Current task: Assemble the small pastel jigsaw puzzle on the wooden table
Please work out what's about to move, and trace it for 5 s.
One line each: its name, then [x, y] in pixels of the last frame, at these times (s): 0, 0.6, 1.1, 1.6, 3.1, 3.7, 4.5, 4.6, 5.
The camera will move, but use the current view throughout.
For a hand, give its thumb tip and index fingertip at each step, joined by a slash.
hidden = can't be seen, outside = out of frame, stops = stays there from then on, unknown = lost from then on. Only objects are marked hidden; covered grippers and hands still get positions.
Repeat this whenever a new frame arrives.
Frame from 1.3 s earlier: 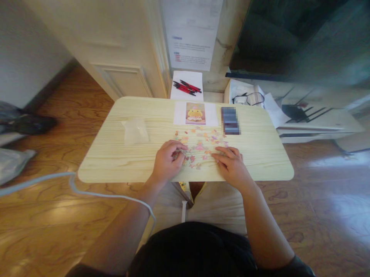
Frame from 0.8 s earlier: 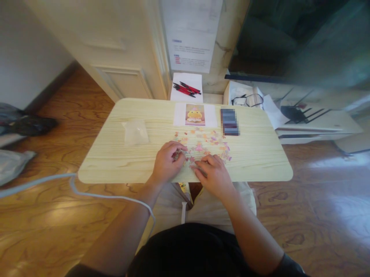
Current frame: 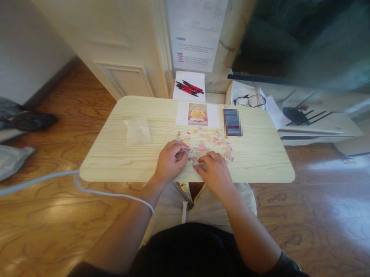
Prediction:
small pink jigsaw piece: [195, 167] [201, 164] [208, 163] [207, 159] stops
left hand: [184, 153]/[190, 151] [189, 155]/[194, 152] [198, 162]/[200, 160] [194, 169]/[204, 166] [198, 171]/[205, 162] [197, 170]/[203, 163] [197, 170]/[205, 163] [196, 168]/[202, 160] [193, 162]/[196, 159]
right hand: [196, 166]/[198, 163] [203, 165]/[201, 165] [212, 164]/[209, 163] [216, 160]/[206, 157] [218, 164]/[210, 163] [218, 164]/[209, 162] [216, 164]/[207, 161] [219, 162]/[210, 160] [218, 156]/[212, 152]

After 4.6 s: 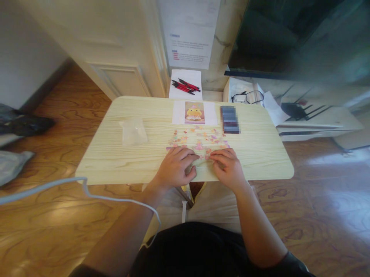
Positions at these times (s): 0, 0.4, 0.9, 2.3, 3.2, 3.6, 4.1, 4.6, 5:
left hand: [193, 167]/[200, 159] [191, 162]/[193, 159] [190, 160]/[192, 157] [199, 164]/[196, 160] [157, 144]/[171, 144] [162, 145]/[171, 145] [152, 142]/[165, 142] [148, 144]/[159, 139] [149, 143]/[159, 139]
right hand: [216, 161]/[207, 159] [215, 154]/[209, 150] [211, 153]/[209, 151] [207, 164]/[207, 162] [184, 163]/[184, 158] [188, 164]/[188, 164] [187, 167]/[183, 162] [171, 175]/[169, 161] [169, 174]/[170, 158]

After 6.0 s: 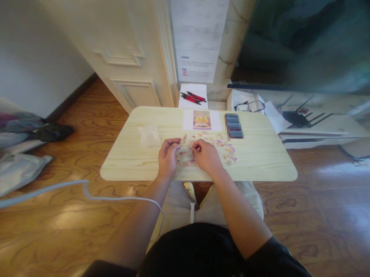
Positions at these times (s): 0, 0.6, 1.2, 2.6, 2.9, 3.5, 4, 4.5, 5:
pastel pink jigsaw piece: [193, 148] [208, 150] [207, 149] [209, 151] [207, 151] [207, 153] [208, 154] [214, 159] [214, 159]
left hand: [176, 144]/[178, 142] [185, 147]/[185, 144] [201, 161]/[206, 149] [199, 160]/[206, 150] [198, 160]/[206, 153] [200, 161]/[205, 156] [202, 162]/[204, 158] [205, 169]/[208, 167] [204, 171]/[211, 165]
right hand: [194, 148]/[192, 149] [211, 152]/[210, 153] [213, 151]/[209, 150] [213, 153]/[210, 152] [210, 152]/[210, 153] [209, 154]/[209, 154] [211, 154]/[210, 154] [222, 162]/[219, 163] [235, 157]/[231, 154]

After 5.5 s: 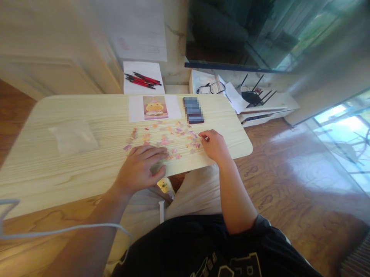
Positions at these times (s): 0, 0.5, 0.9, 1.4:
pale peach jigsaw piece: [194, 151] [196, 149] [186, 144] [182, 148]
right hand: [204, 139]/[198, 137] [199, 147]/[199, 147] [188, 145]/[184, 141] [183, 147]/[180, 146]

